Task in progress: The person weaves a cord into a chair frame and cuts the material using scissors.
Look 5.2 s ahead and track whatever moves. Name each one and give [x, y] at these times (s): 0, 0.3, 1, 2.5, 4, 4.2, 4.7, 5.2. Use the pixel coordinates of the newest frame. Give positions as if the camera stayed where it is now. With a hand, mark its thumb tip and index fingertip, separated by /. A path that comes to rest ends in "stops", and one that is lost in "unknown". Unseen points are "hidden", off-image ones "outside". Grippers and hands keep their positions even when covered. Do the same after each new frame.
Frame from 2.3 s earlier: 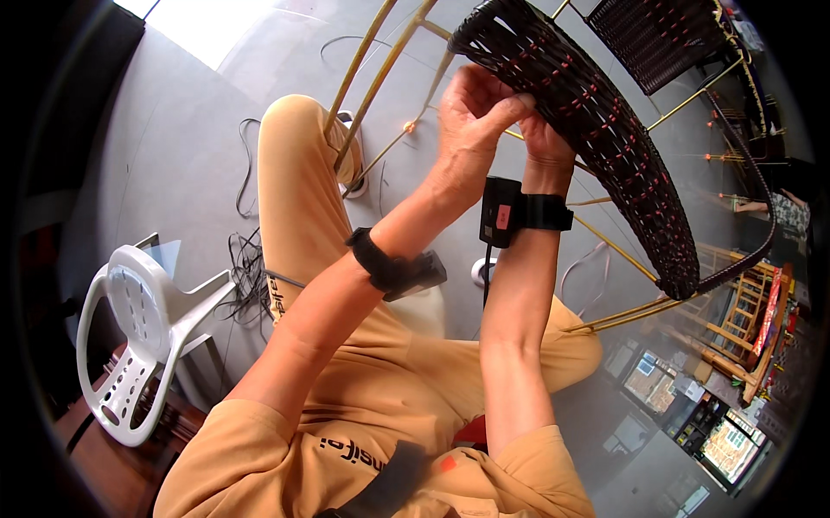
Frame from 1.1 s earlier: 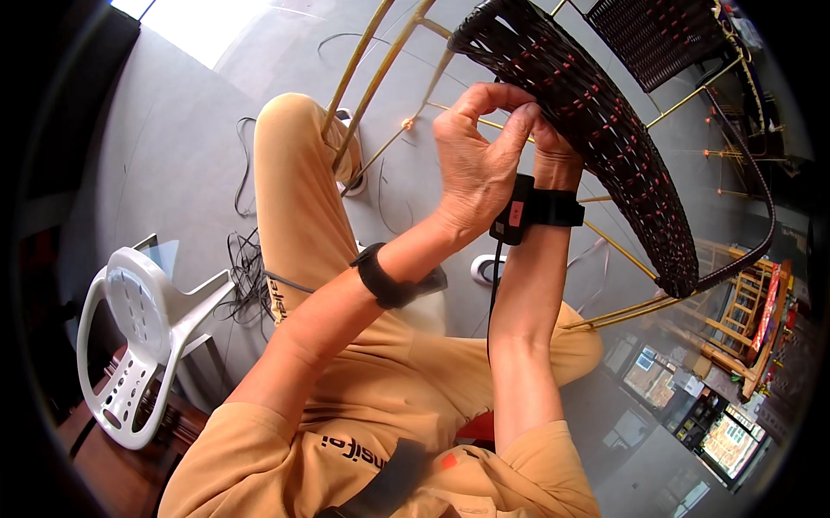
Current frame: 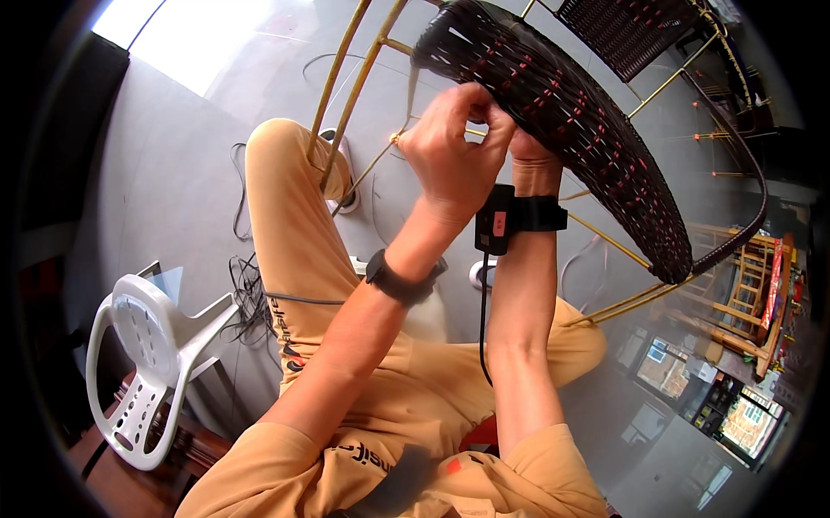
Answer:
dark plastic rattan cord: hidden [491, 109] [499, 128] [474, 105] [467, 126] [467, 126] [455, 134] [452, 132]
left hand: [489, 103]/[485, 97] [474, 102]/[467, 97] [477, 90]/[472, 75] [462, 116]/[462, 100] [457, 113]/[455, 112] [461, 111]/[463, 111] [462, 110]/[464, 100] [461, 107]/[475, 105]
right hand: [569, 81]/[540, 54] [559, 80]/[520, 57] [523, 114]/[509, 94] [479, 122]/[478, 108] [466, 154]/[471, 164] [467, 157]/[469, 169] [438, 176]/[447, 182] [429, 186]/[436, 186]

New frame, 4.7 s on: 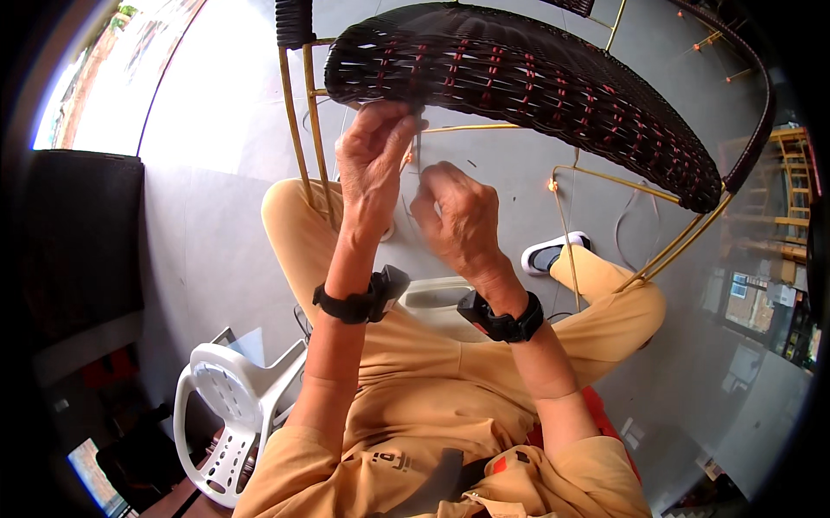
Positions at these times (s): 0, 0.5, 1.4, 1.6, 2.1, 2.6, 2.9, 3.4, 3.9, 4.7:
dark plastic rattan cord: [418, 145] [413, 145] [440, 109] [443, 112] [434, 116] [448, 123] [468, 131] [467, 143] [410, 129] [430, 117]
left hand: [413, 121]/[413, 111] [405, 121]/[423, 111] [428, 133]/[444, 118] [430, 137]/[443, 119] [430, 147]/[439, 122] [408, 120]/[407, 105] [438, 108]/[424, 100] [439, 103]/[423, 102] [419, 131]/[412, 106] [403, 130]/[394, 115]
right hand: [417, 188]/[429, 191] [416, 199]/[424, 196] [428, 120]/[420, 114] [431, 123]/[427, 123] [430, 129]/[425, 126] [448, 142]/[432, 134] [467, 143]/[455, 132] [452, 144]/[439, 123] [405, 130]/[402, 114] [440, 140]/[433, 136]

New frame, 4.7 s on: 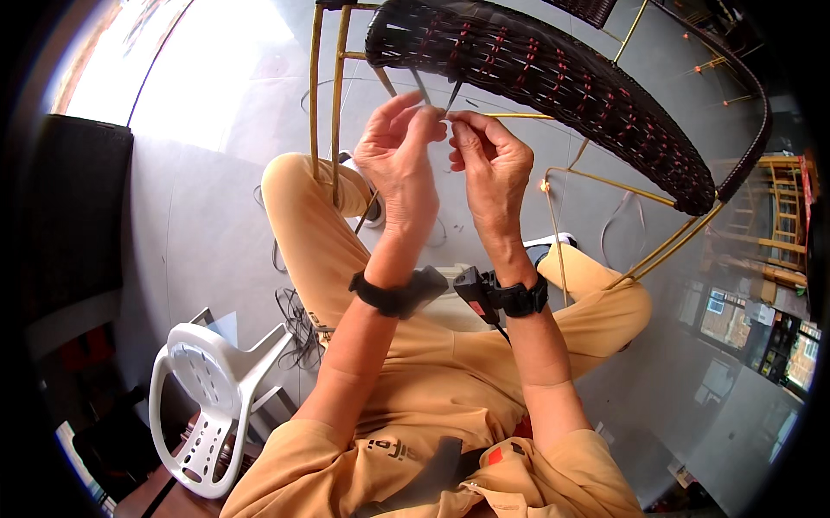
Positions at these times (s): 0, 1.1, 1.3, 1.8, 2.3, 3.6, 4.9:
left hand: [426, 108]/[416, 93] [430, 99]/[420, 90] [421, 99]/[415, 85] [419, 91]/[427, 80] [414, 88]/[427, 79] [423, 78]/[437, 66] [431, 81]/[429, 78]
right hand: [460, 122]/[452, 117] [446, 109]/[449, 111] [463, 109]/[453, 108] [466, 111]/[457, 107] [460, 124]/[449, 123] [473, 99]/[473, 86] [477, 113]/[473, 101]

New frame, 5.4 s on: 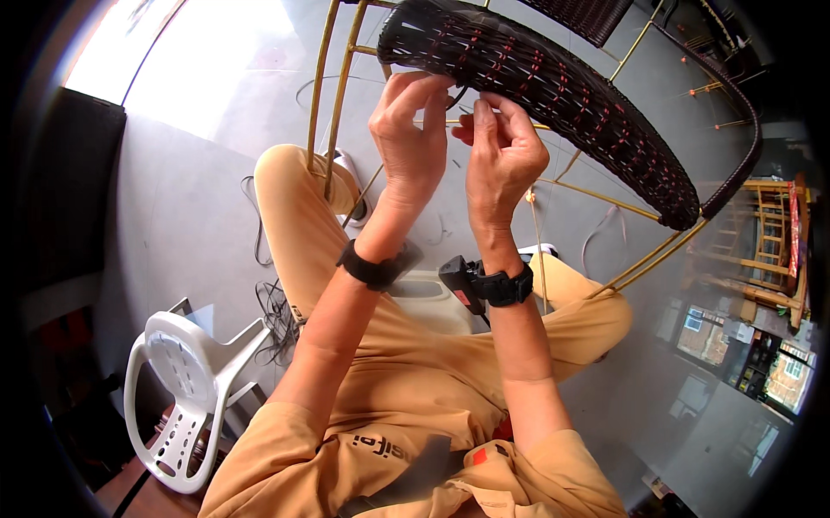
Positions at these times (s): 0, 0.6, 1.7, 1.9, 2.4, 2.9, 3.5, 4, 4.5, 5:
left hand: [440, 90]/[444, 82] [441, 79]/[443, 73] [441, 86]/[436, 74] [447, 91]/[446, 77] [428, 78]/[448, 71] [426, 77]/[435, 72] [439, 80]/[450, 73] stops

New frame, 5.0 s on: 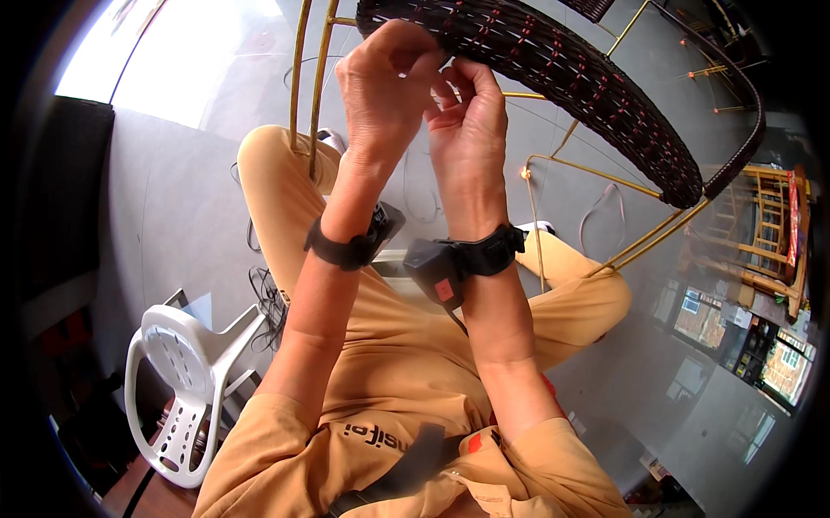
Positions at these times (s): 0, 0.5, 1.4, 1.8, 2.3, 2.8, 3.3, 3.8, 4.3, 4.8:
dark plastic rattan cord: [446, 61] [445, 61] [447, 62] [449, 66] [442, 67] [450, 75] [444, 78] [441, 80] [445, 65] hidden
left hand: [431, 53]/[432, 45] [428, 59]/[429, 54] [425, 57]/[429, 51] [432, 71]/[436, 68] [435, 63]/[437, 66] [435, 75]/[434, 67] [433, 68]/[431, 58] [437, 74]/[432, 62] [442, 85]/[447, 74] [411, 88]/[414, 90]
right hand: [467, 60]/[461, 63] [482, 71]/[470, 67] [478, 69]/[468, 68] [454, 79]/[450, 73] [453, 81]/[450, 73] [459, 90]/[458, 90] [451, 104]/[451, 98] [438, 115]/[442, 112] [432, 120]/[434, 112] [413, 124]/[417, 99]

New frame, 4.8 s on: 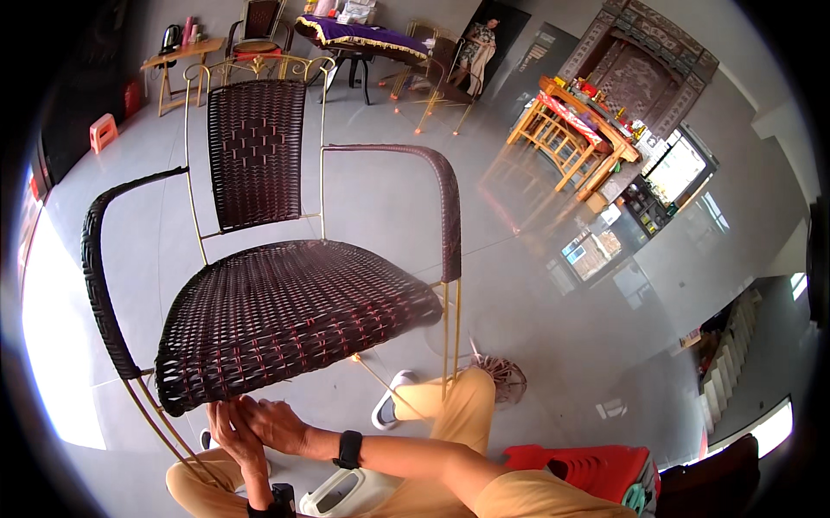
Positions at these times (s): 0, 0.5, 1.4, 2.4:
dark woven armchair with gold metal frame: [285, 295] [285, 295] [269, 285] [288, 338]
left hand: [228, 403]/[231, 401] [233, 405]/[238, 405] [98, 302]/[102, 298] [137, 427]/[134, 434]
right hand: [250, 418]/[238, 400] [252, 419]/[242, 403] [432, 301]/[456, 281] [401, 393]/[397, 371]

